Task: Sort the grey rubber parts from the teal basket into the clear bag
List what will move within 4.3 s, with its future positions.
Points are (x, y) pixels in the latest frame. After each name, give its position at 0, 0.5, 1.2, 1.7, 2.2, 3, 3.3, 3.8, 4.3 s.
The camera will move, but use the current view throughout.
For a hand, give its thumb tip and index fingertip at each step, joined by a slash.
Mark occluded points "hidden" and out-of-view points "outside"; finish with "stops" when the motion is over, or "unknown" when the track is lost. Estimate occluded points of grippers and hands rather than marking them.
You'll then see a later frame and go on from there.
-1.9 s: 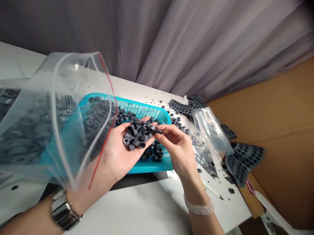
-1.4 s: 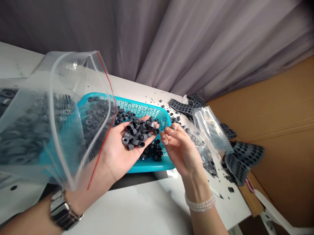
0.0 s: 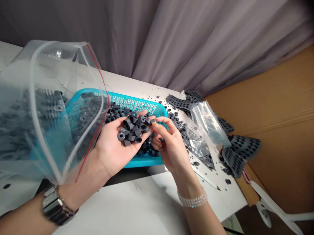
few grey rubber rings: (161, 137) (169, 132) (172, 134) (175, 135) (177, 124) (169, 133) (165, 133) (171, 129) (174, 136)
left hand: (130, 119)/(140, 108) (131, 119)/(142, 111) (132, 120)/(142, 111) (133, 120)/(142, 113) (134, 121)/(145, 114) (133, 121)/(142, 110) (133, 120)/(142, 111) (134, 120)/(144, 111) (136, 120)/(148, 115)
right hand: (154, 123)/(159, 122) (171, 121)/(166, 125) (155, 123)/(152, 122) (164, 123)/(161, 122) (178, 125)/(177, 124) (154, 125)/(150, 119) (161, 122)/(155, 120) (170, 119)/(170, 125) (171, 126)/(165, 118)

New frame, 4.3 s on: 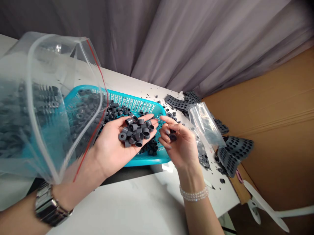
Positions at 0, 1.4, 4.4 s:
handful of grey rubber parts: (135, 131) (129, 129) (126, 125)
few grey rubber rings: (172, 136) (152, 134) hidden
left hand: (135, 119)/(147, 114) (130, 113)/(140, 105) (119, 106)/(133, 97)
right hand: (169, 125)/(164, 118) (152, 110)/(149, 120) (129, 70)/(124, 71)

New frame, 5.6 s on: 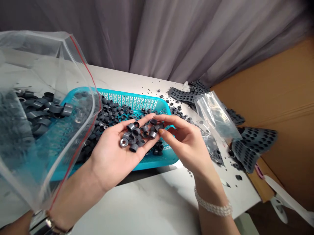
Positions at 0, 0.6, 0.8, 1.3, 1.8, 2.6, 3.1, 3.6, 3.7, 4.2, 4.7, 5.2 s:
handful of grey rubber parts: (137, 134) (136, 133) (135, 134) (133, 134) (132, 133) (132, 132) (134, 135) (132, 137) (132, 137) (130, 140) (127, 140) (127, 140)
few grey rubber rings: hidden (173, 120) (172, 122) (168, 128) (161, 124) (160, 137) (158, 137) (158, 139) (158, 139) (157, 135) (152, 131) (152, 134)
left hand: (137, 122)/(147, 113) (135, 120)/(149, 112) (135, 121)/(148, 112) (134, 120)/(147, 112) (132, 120)/(145, 113) (130, 116)/(144, 107) (132, 117)/(146, 107) (129, 117)/(146, 107) (129, 117)/(146, 107) (129, 116)/(148, 107) (127, 117)/(146, 111) (127, 116)/(144, 111)
right hand: (162, 129)/(154, 117) (177, 116)/(173, 114) (161, 123)/(162, 119) (168, 118)/(168, 123) (161, 123)/(163, 127) (144, 130)/(151, 114) (142, 125)/(149, 110) (156, 121)/(150, 113) (156, 121)/(151, 113) (142, 125)/(150, 112) (153, 120)/(150, 119) (147, 122)/(148, 121)

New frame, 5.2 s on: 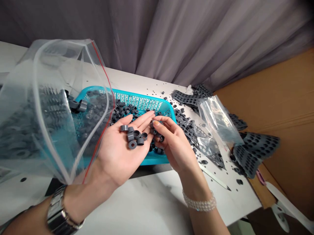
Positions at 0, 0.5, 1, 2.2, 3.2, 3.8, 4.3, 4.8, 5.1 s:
handful of grey rubber parts: (133, 137) (132, 135) (132, 135) (130, 134) (137, 137) (141, 137) (144, 136) (145, 135) (147, 136)
few grey rubber rings: (157, 133) (164, 123) (170, 126) hidden hidden hidden hidden hidden hidden
left hand: (135, 114)/(149, 111) (134, 112)/(150, 108) (135, 112)/(153, 107) (127, 109)/(130, 101) (140, 115)/(156, 112) (143, 117)/(158, 113) (143, 116)/(160, 113) stops
right hand: (154, 121)/(154, 120) (167, 118)/(165, 117) (173, 117)/(168, 116) (90, 99)/(82, 74) (148, 137)/(144, 133) (152, 136)/(151, 138) (162, 131)/(159, 126) (158, 138)/(157, 141) (163, 134)/(159, 139)

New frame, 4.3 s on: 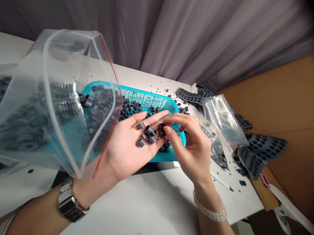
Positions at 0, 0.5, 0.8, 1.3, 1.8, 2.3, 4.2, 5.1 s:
handful of grey rubber parts: (148, 134) (150, 133) (151, 134) (154, 138) (154, 137) (153, 134) hidden hidden
left hand: (148, 113)/(166, 111) (148, 112)/(165, 110) (147, 113)/(166, 112) (152, 118)/(171, 118) (151, 122)/(163, 121) (148, 118)/(164, 113) (124, 105)/(118, 91) unknown
right hand: (168, 129)/(165, 124) (163, 136)/(162, 139) (168, 132)/(165, 137) (163, 131)/(162, 132) (162, 135)/(158, 134) (177, 122)/(173, 111) (146, 153)/(140, 117) (143, 130)/(126, 124)

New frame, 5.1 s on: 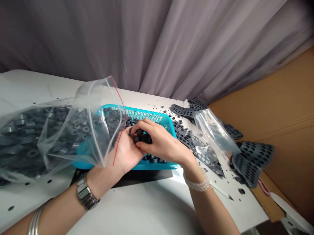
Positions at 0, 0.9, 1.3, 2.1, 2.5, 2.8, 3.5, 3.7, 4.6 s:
handful of grey rubber parts: (141, 136) (149, 141) (148, 141) (148, 142) (147, 142) (146, 143) (148, 146) (147, 145) (145, 145)
few grey rubber rings: hidden hidden hidden hidden (165, 135) (169, 133) (174, 136) (174, 133) (164, 136)
right hand: (143, 140)/(131, 136) (170, 132)/(164, 126) (166, 135)/(162, 132) (164, 136)/(162, 131) (165, 136)/(165, 134) (169, 136)/(170, 132) (166, 135)/(168, 134) (169, 136)/(173, 133) (166, 135)/(164, 137)

